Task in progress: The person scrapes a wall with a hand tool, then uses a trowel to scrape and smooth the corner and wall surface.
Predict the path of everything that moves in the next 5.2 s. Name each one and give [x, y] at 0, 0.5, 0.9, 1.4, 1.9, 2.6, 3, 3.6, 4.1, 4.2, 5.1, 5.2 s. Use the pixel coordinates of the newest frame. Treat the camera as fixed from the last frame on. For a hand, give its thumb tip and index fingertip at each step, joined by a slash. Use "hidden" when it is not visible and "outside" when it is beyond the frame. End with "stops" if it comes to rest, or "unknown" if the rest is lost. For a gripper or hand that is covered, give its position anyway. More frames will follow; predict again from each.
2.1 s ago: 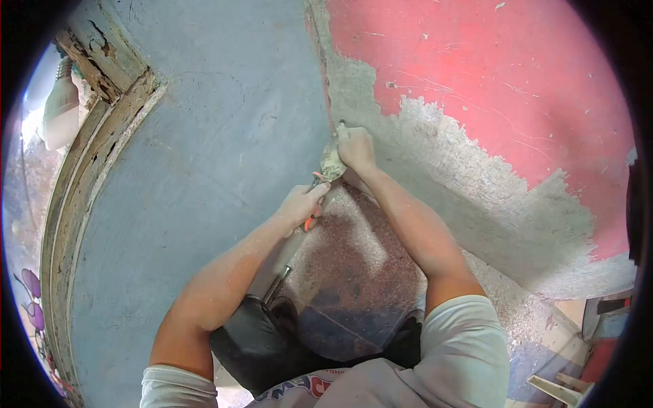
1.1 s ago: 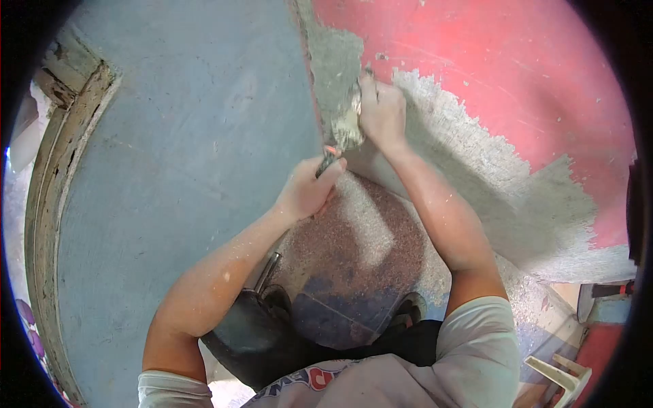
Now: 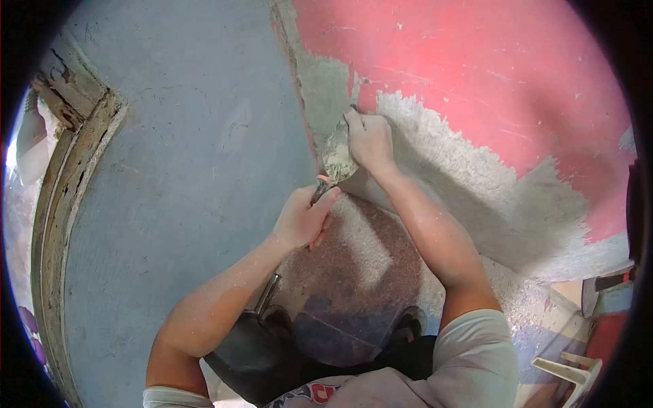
pointed trowel with orange and black handle: [333, 175] [336, 155] [335, 153] [335, 164] [332, 178] [331, 155] [331, 160] [333, 141] [331, 151] [331, 163] [350, 181] [347, 172]
left hand: [337, 191]/[329, 214] [339, 178]/[331, 199] [341, 174]/[335, 197] [342, 179]/[331, 204] [337, 191]/[328, 211] [338, 167]/[329, 194] [339, 177]/[331, 200] [338, 160]/[331, 186] [338, 173]/[334, 193] [338, 179]/[332, 196] [340, 217]/[349, 222] [335, 212]/[346, 217]
right hand: [348, 109]/[355, 129] [353, 95]/[354, 111] [351, 84]/[353, 103] [346, 98]/[353, 115] [344, 117]/[349, 133] [345, 84]/[349, 102] [343, 93]/[348, 112] [346, 70]/[352, 90] [342, 81]/[346, 97] [340, 93]/[344, 109] [369, 133]/[362, 143] [361, 133]/[359, 139]

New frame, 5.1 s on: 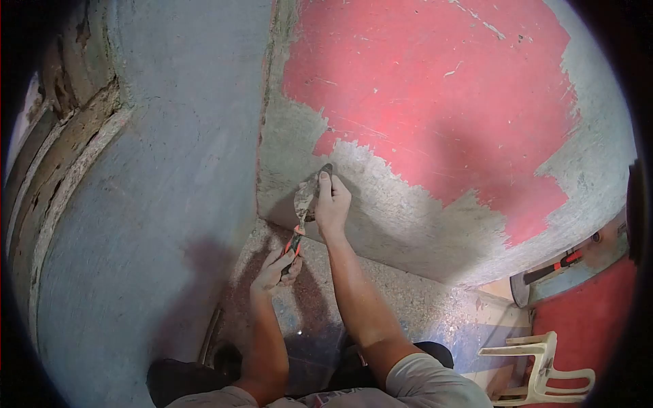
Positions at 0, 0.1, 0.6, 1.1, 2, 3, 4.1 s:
pointed trowel with orange and black handle: [303, 216] [300, 208] [288, 205] [289, 211] [294, 212] [300, 195] [292, 212]
left hand: [292, 248]/[299, 253] [289, 245]/[298, 248] [270, 234]/[271, 238] [277, 237]/[277, 242] [279, 241]/[281, 247] [282, 226]/[283, 231] [276, 238]/[280, 241]
right hand: [324, 174]/[315, 182] [316, 173]/[311, 178] [312, 167]/[309, 179] [312, 171]/[309, 179] [316, 176]/[313, 183] [329, 153]/[324, 164] [313, 174]/[310, 177]

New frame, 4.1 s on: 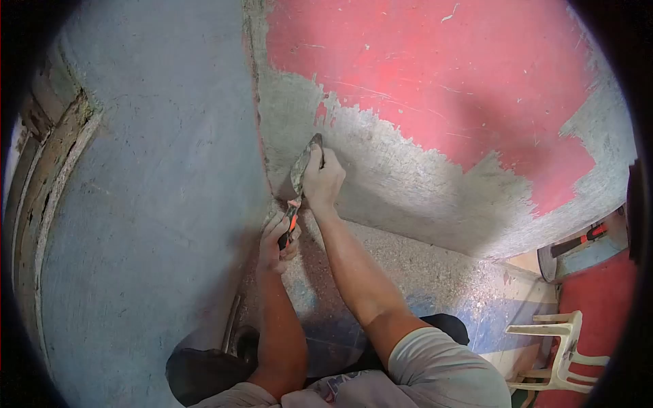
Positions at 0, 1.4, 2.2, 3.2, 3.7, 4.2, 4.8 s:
pointed trowel with orange and black handle: [299, 189] [297, 164] [296, 168] [297, 184] [323, 177] [319, 176] [320, 182]
left hand: [285, 218]/[289, 221] [277, 200]/[284, 200] [281, 200]/[288, 203] [288, 211]/[288, 218] [312, 205]/[319, 212] [310, 206]/[319, 201] [309, 206]/[317, 197]
right hand: [317, 146]/[315, 151] [323, 110]/[320, 120] [318, 117]/[317, 126] [319, 137]/[322, 152] [334, 199]/[331, 202] [319, 199]/[311, 189] [315, 201]/[309, 202]

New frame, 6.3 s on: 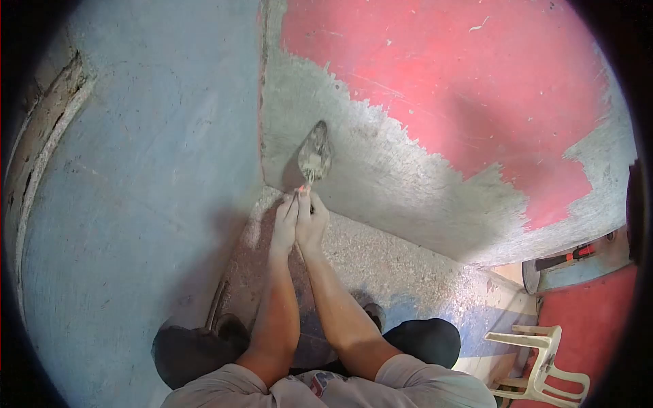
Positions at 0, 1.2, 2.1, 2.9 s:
pointed trowel with orange and black handle: [310, 171] [325, 169] [334, 152] [324, 172]
left hand: [299, 195]/[307, 188] [310, 192]/[319, 189] [319, 181]/[330, 174] [308, 194]/[315, 209]
right hand: [305, 191]/[300, 191] [322, 187]/[310, 190] [324, 174]/[312, 178] [340, 156]/[332, 168]

